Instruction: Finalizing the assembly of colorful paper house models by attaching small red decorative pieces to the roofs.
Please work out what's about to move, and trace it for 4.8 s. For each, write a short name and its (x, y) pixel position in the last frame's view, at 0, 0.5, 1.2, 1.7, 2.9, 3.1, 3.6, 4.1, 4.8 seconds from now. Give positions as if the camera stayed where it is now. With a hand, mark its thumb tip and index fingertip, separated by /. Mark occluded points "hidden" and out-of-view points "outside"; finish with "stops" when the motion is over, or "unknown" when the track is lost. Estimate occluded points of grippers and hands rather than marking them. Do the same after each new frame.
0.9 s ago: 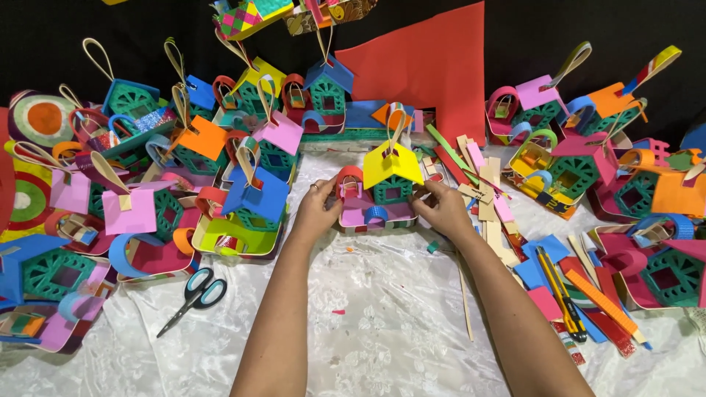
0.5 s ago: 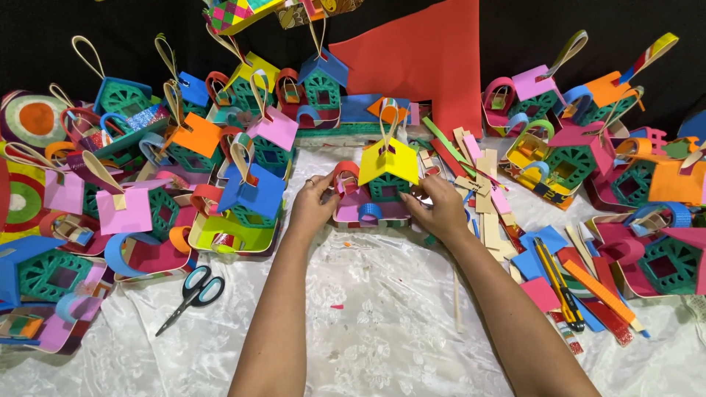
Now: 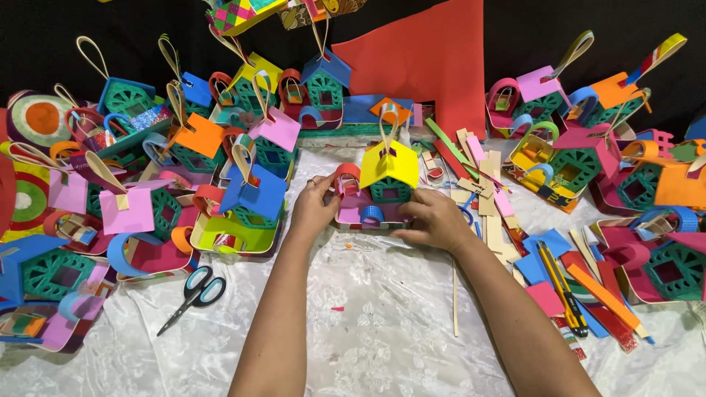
left hand: (337, 201)/(337, 175) (340, 205)/(337, 175) (338, 199)/(338, 172) (349, 197)/(330, 160) (352, 199)/(331, 157) (354, 202)/(328, 158) (352, 200)/(327, 158) (339, 200)/(321, 155) (335, 208)/(331, 168)
right hand: (390, 230)/(400, 216) (393, 215)/(400, 205) stops

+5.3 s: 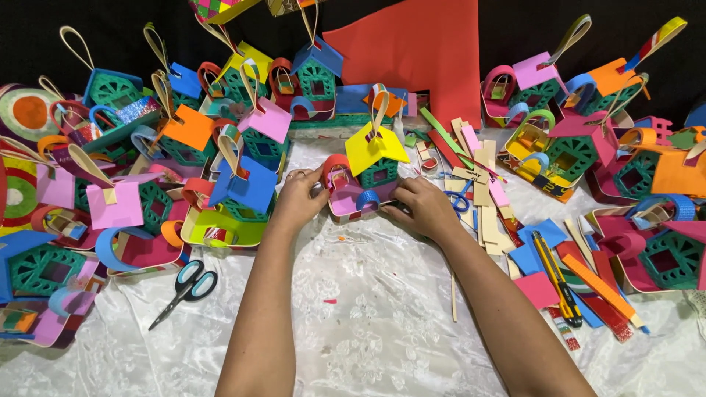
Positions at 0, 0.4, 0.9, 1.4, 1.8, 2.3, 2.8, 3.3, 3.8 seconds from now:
left hand: (329, 194)/(326, 166) (331, 195)/(330, 163) (330, 189)/(326, 151) (327, 194)/(322, 154) (326, 191)/(325, 158) (331, 192)/(328, 161) (333, 188)/(324, 150) (332, 189)/(325, 152) (335, 171)/(335, 144)

